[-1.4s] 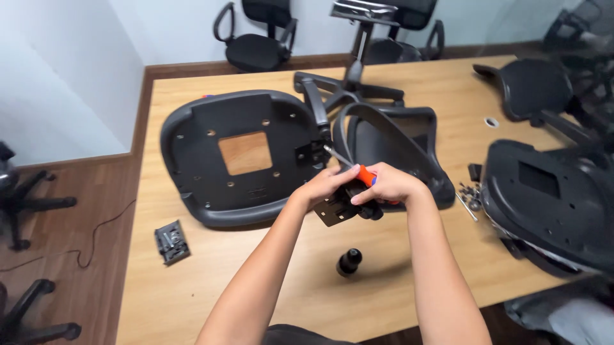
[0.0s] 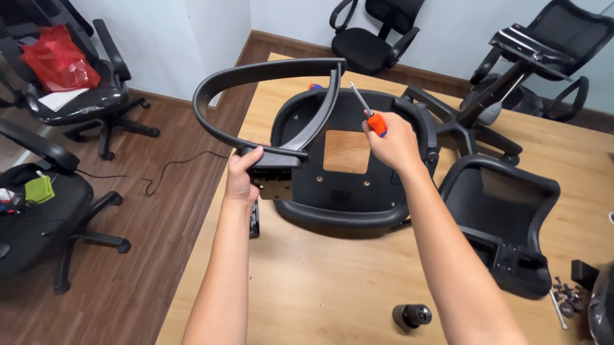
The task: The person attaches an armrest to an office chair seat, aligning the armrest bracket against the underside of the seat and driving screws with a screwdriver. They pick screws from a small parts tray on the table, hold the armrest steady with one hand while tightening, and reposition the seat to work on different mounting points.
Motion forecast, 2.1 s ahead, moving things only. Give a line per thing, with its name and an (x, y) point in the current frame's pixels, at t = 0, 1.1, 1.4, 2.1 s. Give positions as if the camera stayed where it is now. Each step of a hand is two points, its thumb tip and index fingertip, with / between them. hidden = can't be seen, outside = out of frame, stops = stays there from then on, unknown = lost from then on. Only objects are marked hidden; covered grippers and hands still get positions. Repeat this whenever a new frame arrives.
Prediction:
black loop armrest with metal bracket: (271, 129) (254, 129) (248, 135) (266, 141)
orange-handled screwdriver: (372, 117) (344, 98) (352, 102) (362, 99)
black chair seat with square opening: (350, 161) (356, 169) (360, 173) (350, 164)
left hand: (259, 150)/(262, 146) (244, 148)/(254, 145) (239, 155)/(249, 149) (256, 162)/(264, 153)
right hand: (365, 125)/(368, 114) (350, 111)/(345, 94) (357, 116)/(356, 110) (361, 111)/(363, 102)

